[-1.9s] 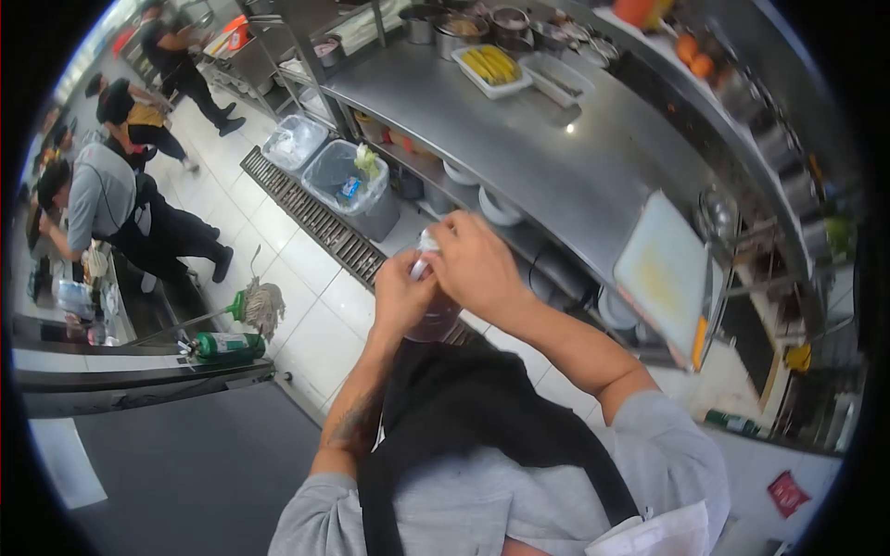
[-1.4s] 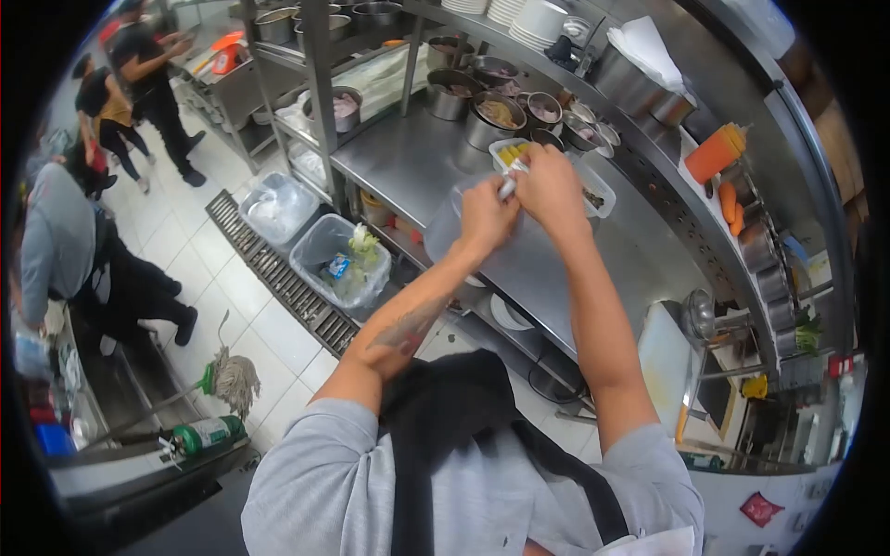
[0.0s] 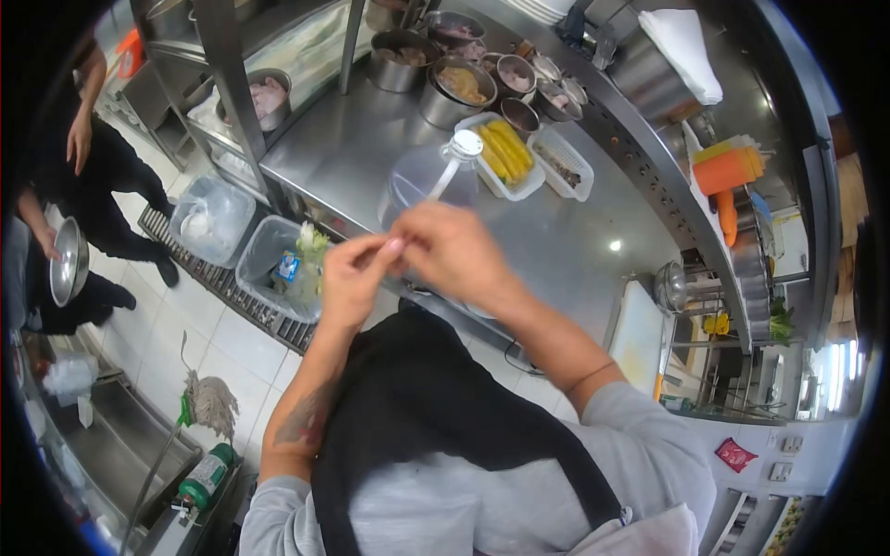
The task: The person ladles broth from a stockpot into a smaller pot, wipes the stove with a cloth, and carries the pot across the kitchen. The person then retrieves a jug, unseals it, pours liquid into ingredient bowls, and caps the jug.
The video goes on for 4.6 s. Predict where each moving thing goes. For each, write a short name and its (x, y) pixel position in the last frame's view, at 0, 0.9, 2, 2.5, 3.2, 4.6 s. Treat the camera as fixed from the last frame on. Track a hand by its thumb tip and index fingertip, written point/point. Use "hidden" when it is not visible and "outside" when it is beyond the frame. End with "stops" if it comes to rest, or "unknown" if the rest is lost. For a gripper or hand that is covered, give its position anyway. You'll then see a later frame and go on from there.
translucent plastic jug: (426, 186) (483, 193) (522, 192) (523, 180) (498, 191) (474, 187)
white jug cap: (467, 143) (494, 139) (497, 138) (495, 136) (482, 138) (464, 136)
left hand: (397, 244)/(399, 229) (484, 159)/(483, 144) (492, 158)/(492, 146) (498, 152)/(493, 144) (483, 156)/(486, 152) (472, 155)/(470, 153)
right hand: (402, 238)/(403, 235) (498, 151)/(495, 138) (505, 148)/(505, 137) (473, 264)/(461, 258) (452, 183)/(456, 140) (431, 178)/(457, 141)

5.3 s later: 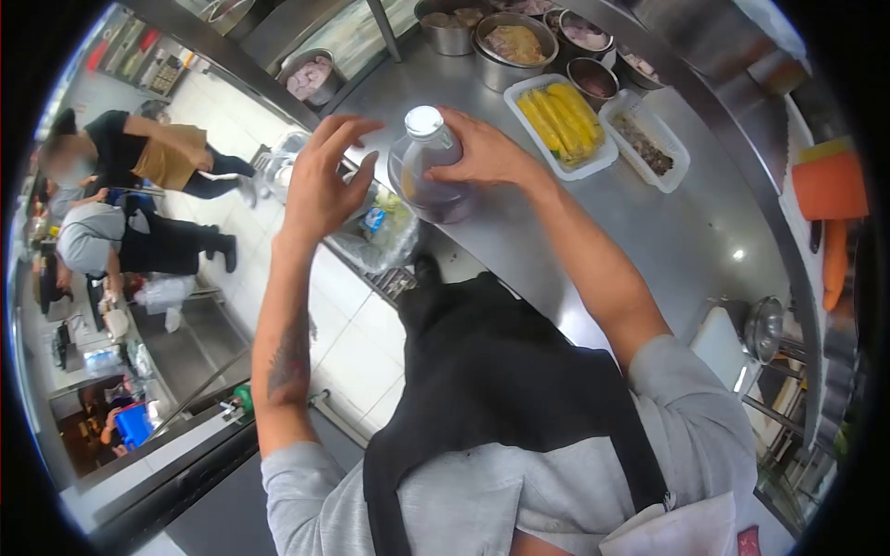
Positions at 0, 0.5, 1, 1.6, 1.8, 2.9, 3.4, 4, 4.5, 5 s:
translucent plastic jug: (430, 177) (418, 166) (389, 156) (407, 151) (399, 148) (406, 169) (360, 157) (357, 159) (358, 161) (342, 159)
white jug cap: (424, 121) (448, 120) (446, 119) (456, 116) (450, 113) (442, 129) (442, 129) (418, 117) (392, 117) (380, 120)
thin plastic seal strip: hidden hidden (391, 126) (403, 118) (395, 117) (433, 123) (411, 142) (309, 93) (324, 122) (333, 177)
left hand: (372, 159)/(382, 127) (405, 120)/(408, 106) (391, 119)/(406, 105) (408, 172)/(410, 162) (412, 174)/(407, 157) (397, 175)/(390, 178) (355, 182)/(343, 157) (288, 91)/(316, 123) (305, 109)/(335, 128) (276, 184)/(310, 202)
right hand: (430, 169)/(431, 106) (465, 175)/(450, 132) (524, 176)/(522, 128) (424, 134)/(435, 111) (421, 132)/(428, 116) (456, 121)/(459, 123) (427, 190)/(429, 187) (390, 149)/(374, 120) (384, 142)/(378, 132) (398, 140)/(406, 137)

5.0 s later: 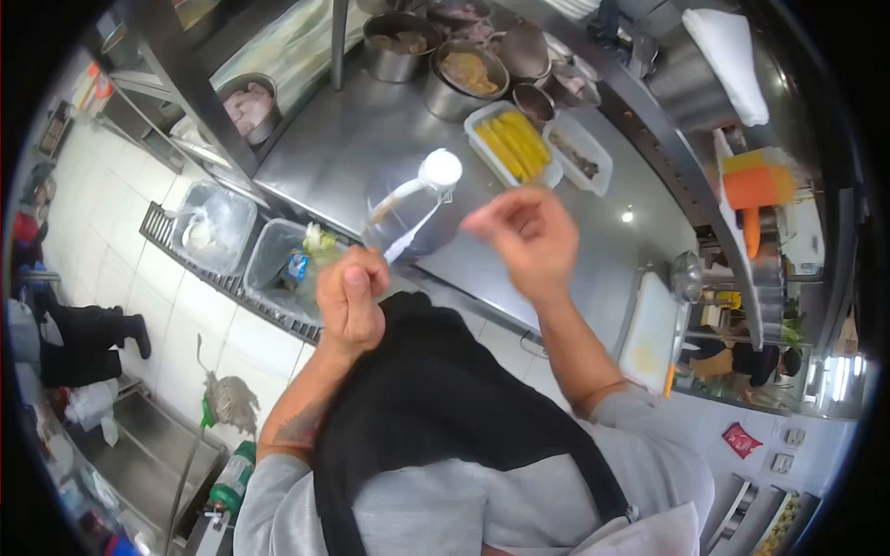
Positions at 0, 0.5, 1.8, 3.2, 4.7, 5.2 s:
translucent plastic jug: (410, 213) (410, 213) (403, 218) (64, 300) outside outside
white jug cap: (442, 168) (442, 168) (422, 165) (57, 285) outside outside
thin plastic seal strip: (407, 239) (450, 207) hidden hidden hidden hidden
left hand: (366, 258)/(387, 274) (493, 307)/(482, 298) (400, 212)/(374, 190) (59, 295)/(59, 303) outside outside
right hand: (491, 197)/(498, 194) (455, 216)/(450, 211) (400, 173)/(440, 158) (158, 272)/(167, 265) outside outside

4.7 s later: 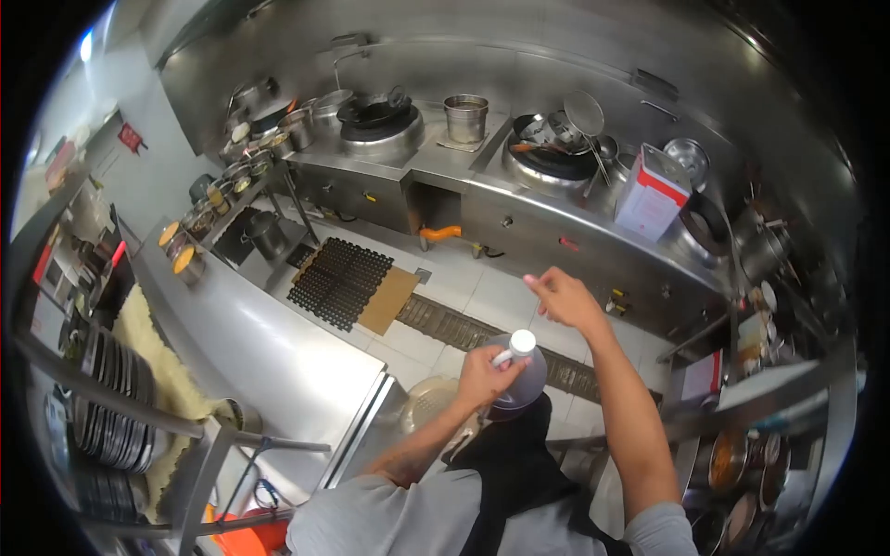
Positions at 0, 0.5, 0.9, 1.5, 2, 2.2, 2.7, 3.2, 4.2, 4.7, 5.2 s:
translucent plastic jug: (515, 378) (457, 234) (393, 175) (306, 142) (256, 163) (246, 164) (241, 170) stops
white jug cap: (523, 341) (427, 208) (382, 151) (292, 127) (277, 148) (273, 156) (263, 173) stops
left hand: (526, 360)/(502, 374) (478, 237)/(472, 238) (394, 164)/(392, 170) (301, 140)/(299, 147) (244, 144)/(247, 149) (238, 146)/(240, 150) (238, 158)/(239, 159) stops
right hand: (529, 279)/(544, 298) (474, 219)/(471, 216) (385, 155)/(390, 150) (294, 130)/(289, 130) (275, 171)/(265, 176) (264, 172)/(259, 177) (255, 177)/(256, 178) stops

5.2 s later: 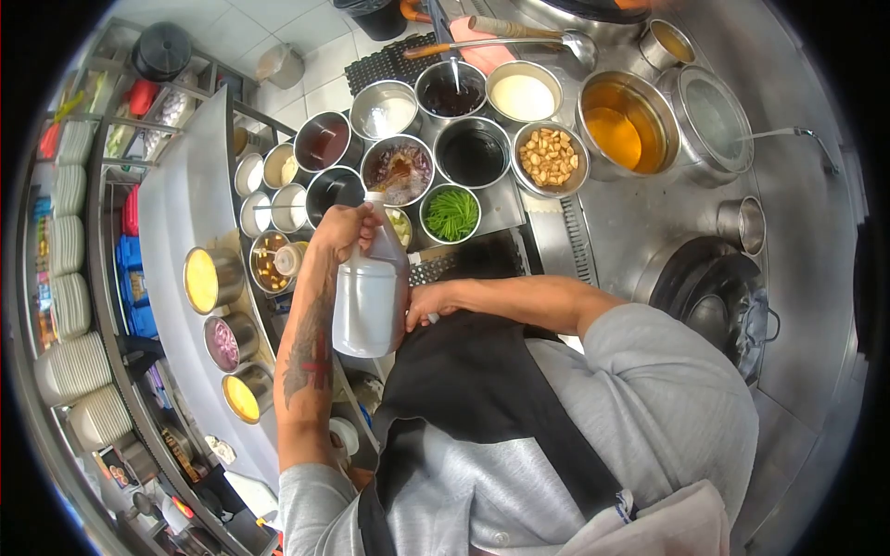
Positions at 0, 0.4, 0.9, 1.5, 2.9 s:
translucent plastic jug: (370, 284) (368, 280) (363, 274) (349, 429) (386, 462)
white jug cap: (432, 317) (430, 312) (443, 287) (339, 391) (414, 458)
left hand: (369, 203)/(378, 222) (366, 199)/(375, 218) (338, 207)/(350, 232) (346, 410)/(354, 419) (406, 469)/(402, 460)
right hand: (407, 332)/(408, 323) (406, 327)/(407, 321) (419, 284)/(413, 274) (334, 399)/(321, 376) (414, 459)/(424, 450)

